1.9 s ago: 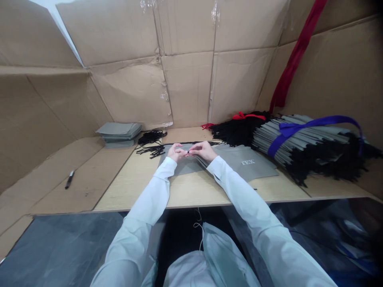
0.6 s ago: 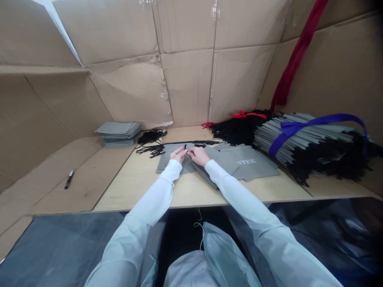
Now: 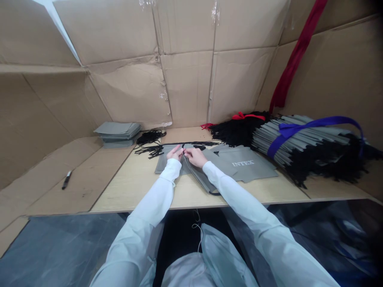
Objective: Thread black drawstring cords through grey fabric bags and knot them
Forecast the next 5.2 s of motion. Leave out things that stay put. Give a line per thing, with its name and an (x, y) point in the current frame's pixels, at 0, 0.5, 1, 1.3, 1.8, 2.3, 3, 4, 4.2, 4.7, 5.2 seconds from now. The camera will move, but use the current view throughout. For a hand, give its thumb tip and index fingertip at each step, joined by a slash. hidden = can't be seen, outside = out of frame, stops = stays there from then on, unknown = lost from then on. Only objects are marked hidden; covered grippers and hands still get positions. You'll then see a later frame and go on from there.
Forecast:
left hand: (183, 149)/(180, 144) (185, 151)/(183, 147) (187, 151)/(185, 149) (187, 149)/(185, 147) (187, 149)/(184, 148) (188, 149)/(188, 148) (187, 146)/(186, 150) (185, 148)/(183, 149) (184, 146)/(183, 148) (188, 153)/(186, 147) (189, 152)/(187, 147)

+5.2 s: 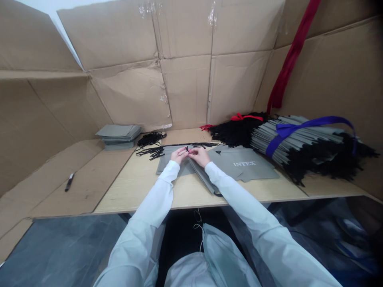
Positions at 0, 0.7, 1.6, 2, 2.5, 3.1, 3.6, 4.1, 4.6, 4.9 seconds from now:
grey INTEX bag with black drawstring: (208, 172) (208, 172) (180, 154) (167, 155) (167, 157) (164, 152) (163, 152) (184, 169) (192, 174) (207, 177)
left hand: (190, 153)/(187, 148) (189, 150)/(187, 152) (153, 142)/(155, 143) (141, 144)/(141, 146) (141, 144)/(141, 147) (137, 148)/(139, 149) (137, 145)/(139, 147) (191, 169)/(194, 158) (189, 160)/(187, 151) (189, 161)/(191, 156)
right hand: (189, 155)/(189, 154) (187, 154)/(188, 157) (187, 167)/(187, 162) (191, 165)/(194, 170) (186, 174)/(188, 173) (195, 156)/(197, 157) (197, 155)/(196, 154) (193, 135)/(196, 134) (181, 140)/(181, 139) (179, 147)/(179, 146)

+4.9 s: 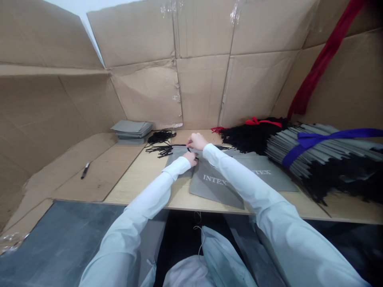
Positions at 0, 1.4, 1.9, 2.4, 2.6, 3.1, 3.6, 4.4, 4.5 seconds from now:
left hand: (197, 162)/(199, 157) (195, 155)/(194, 154) (199, 162)/(193, 151) (200, 161)/(196, 154) (200, 160)/(196, 156) (199, 156)/(196, 153) (198, 156)/(196, 152) stops
right hand: (188, 147)/(188, 146) (202, 159)/(201, 158) unknown

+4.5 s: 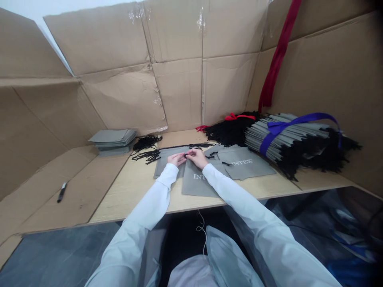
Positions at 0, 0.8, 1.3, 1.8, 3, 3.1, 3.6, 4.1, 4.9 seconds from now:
left hand: (184, 156)/(184, 154) (188, 159)/(186, 156) (188, 158)/(187, 157) (185, 156)/(185, 155) (180, 155)/(178, 154) (179, 155)/(178, 154) (181, 154)/(181, 153) (176, 143)/(176, 146) (183, 161)/(182, 156)
right hand: (186, 156)/(187, 155) (187, 158)/(187, 157) (187, 158)/(187, 156) (187, 158)/(186, 156) (181, 159)/(181, 156) (182, 160)/(182, 157) (181, 158)/(182, 157) (177, 152)/(178, 156) (180, 157)/(182, 162)

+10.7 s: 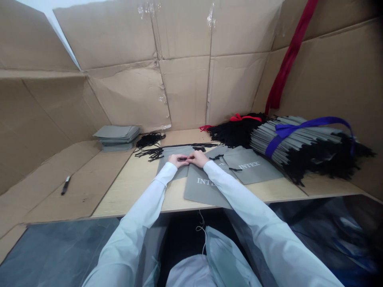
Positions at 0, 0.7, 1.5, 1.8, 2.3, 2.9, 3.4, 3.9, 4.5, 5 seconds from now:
left hand: (189, 164)/(188, 158) (187, 161)/(187, 159) (189, 161)/(189, 161) (189, 161)/(189, 159) (187, 161)/(187, 159) (188, 163)/(186, 162) (188, 162)/(187, 163) (187, 162)/(189, 160) (183, 160)/(187, 158) (184, 157)/(185, 158)

